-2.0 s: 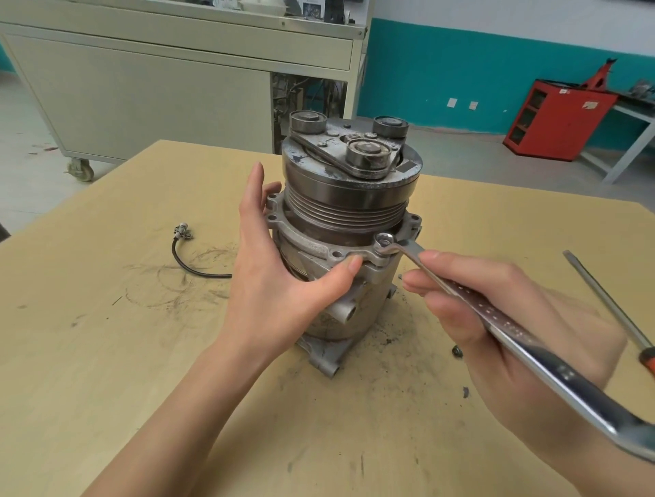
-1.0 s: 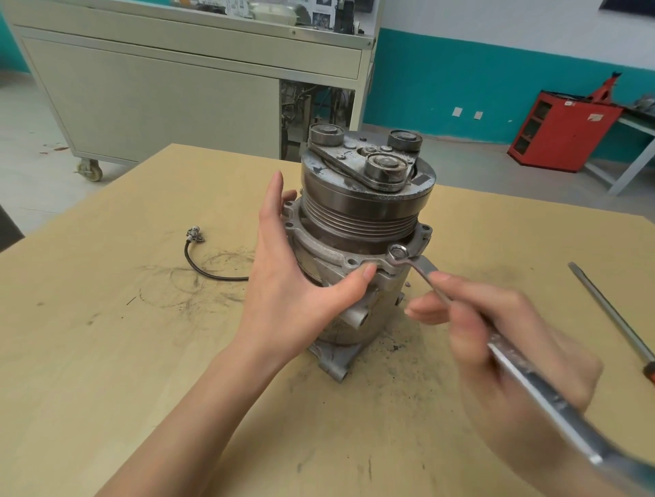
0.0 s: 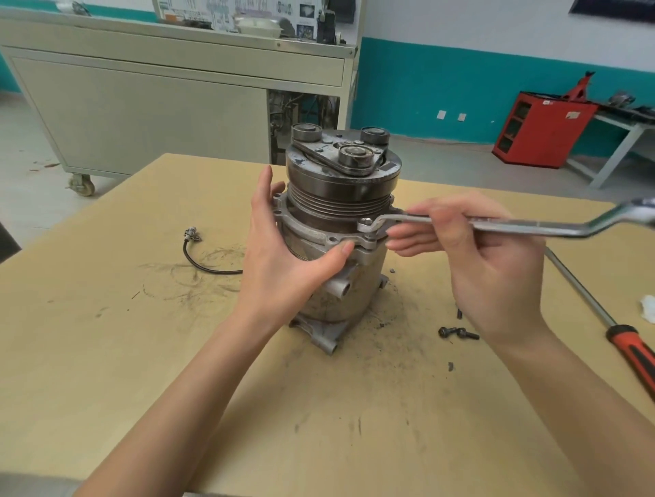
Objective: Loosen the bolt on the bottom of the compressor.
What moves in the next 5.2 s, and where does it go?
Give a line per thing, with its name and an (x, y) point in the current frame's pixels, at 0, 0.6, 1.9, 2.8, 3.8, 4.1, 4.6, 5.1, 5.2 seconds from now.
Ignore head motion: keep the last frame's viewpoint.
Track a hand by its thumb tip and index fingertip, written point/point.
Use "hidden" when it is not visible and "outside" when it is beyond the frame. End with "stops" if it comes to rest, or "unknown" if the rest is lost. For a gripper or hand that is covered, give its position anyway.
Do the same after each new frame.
silver offset ring wrench: (486, 224) (488, 247) (487, 243) (500, 213) (474, 180) (501, 229) (424, 193) (504, 236) (499, 239)
right hand: (436, 198)/(412, 199) (446, 219)/(416, 226) (450, 216)/(425, 218) (455, 188)/(419, 195) (469, 150)/(421, 183) (460, 200)/(422, 216) (416, 179)/(395, 193) (448, 198)/(415, 212) (444, 208)/(411, 223)

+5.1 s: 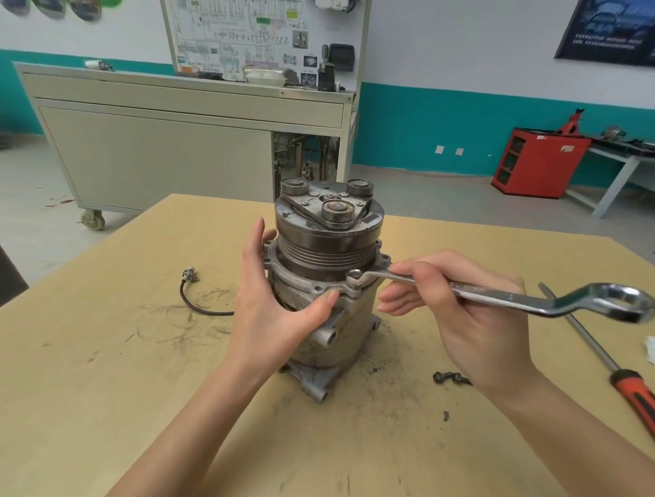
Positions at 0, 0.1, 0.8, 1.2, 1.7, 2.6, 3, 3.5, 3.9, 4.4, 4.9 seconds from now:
silver offset ring wrench: (476, 293) (475, 293) (468, 232) (476, 304) (402, 239) (472, 312) (415, 237) (467, 298) (462, 289) (471, 249) (461, 313)
right hand: (421, 256)/(392, 266) (422, 262)/(391, 276) (449, 203)/(406, 234) (416, 263)/(394, 269) (387, 218)/(373, 241) (422, 272)/(390, 283) (407, 208)/(387, 232) (415, 260)/(393, 264) (427, 253)/(398, 266) (454, 215)/(414, 241) (426, 275)/(393, 287)

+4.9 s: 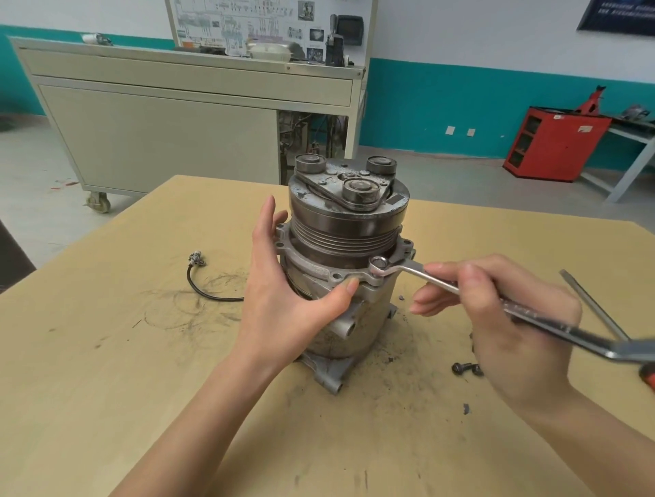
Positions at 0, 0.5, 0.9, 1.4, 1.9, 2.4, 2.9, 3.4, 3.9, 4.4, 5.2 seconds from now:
silver offset ring wrench: (501, 305) (489, 212) (495, 309) (459, 237) (503, 243) (498, 309) (467, 215) (498, 310) (431, 221) (504, 297) (450, 214)
right hand: (460, 262)/(423, 276) (475, 171)/(433, 209) (450, 263)/(410, 269) (432, 217)/(412, 230) (492, 201)/(429, 225) (453, 269)/(418, 277) (473, 175)/(425, 213) (452, 271)/(416, 269) (428, 187)/(400, 228) (446, 263)/(419, 245) (450, 176)/(416, 210)

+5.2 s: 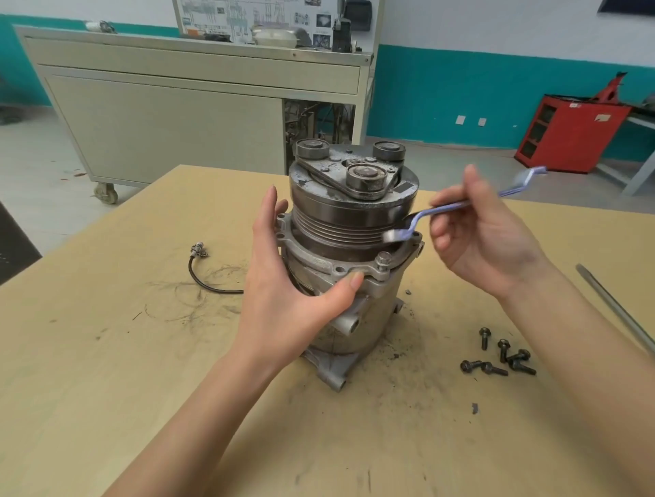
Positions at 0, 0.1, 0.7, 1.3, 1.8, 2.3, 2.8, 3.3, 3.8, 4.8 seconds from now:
silver offset ring wrench: (464, 204) (505, 200) (512, 301) (514, 227) (515, 300) (503, 299) (509, 276) (507, 202) (431, 268) (553, 265)
right hand: (464, 162)/(427, 200) (510, 152)/(448, 195) (428, 232)/(400, 249) (530, 173)/(442, 221) (485, 243)/(438, 265) (457, 257)/(433, 266) (472, 244)/(435, 255) (494, 155)/(452, 204) (359, 276)/(397, 268) (610, 184)/(473, 243)

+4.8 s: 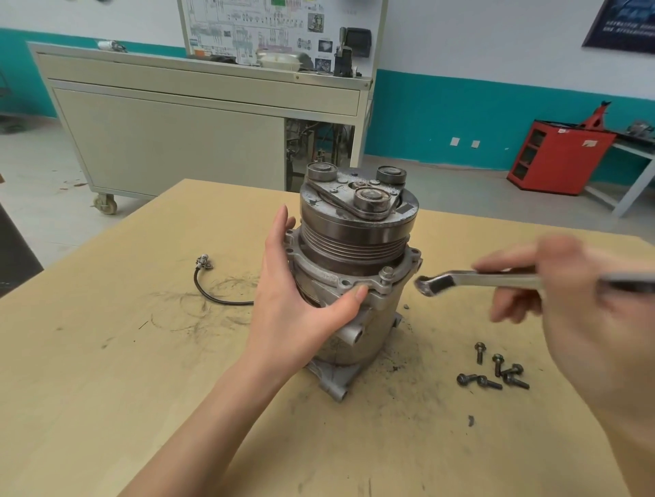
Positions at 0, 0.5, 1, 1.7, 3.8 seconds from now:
silver offset ring wrench: (537, 281) (516, 269) (502, 260) (517, 226) hidden

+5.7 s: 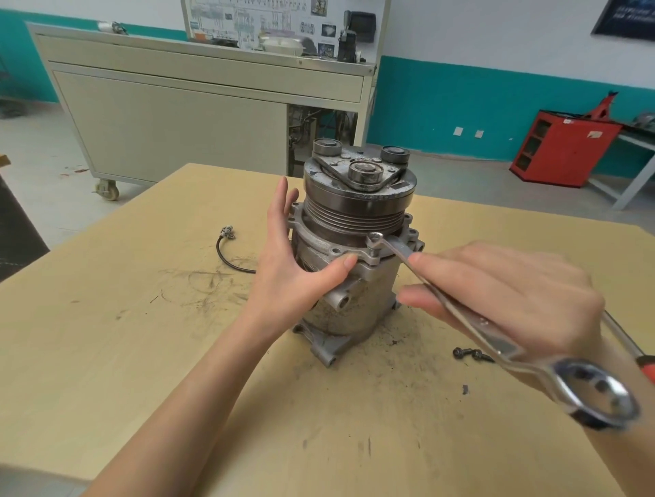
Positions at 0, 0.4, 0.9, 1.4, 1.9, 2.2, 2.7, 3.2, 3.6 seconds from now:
silver offset ring wrench: hidden hidden hidden (440, 211) (427, 252) (431, 228) (511, 302) (555, 323) (552, 341)
dark flanged hex bolt: hidden (372, 249) (373, 247) (375, 243) (374, 244) (426, 283) (484, 326) (481, 335) (481, 335)

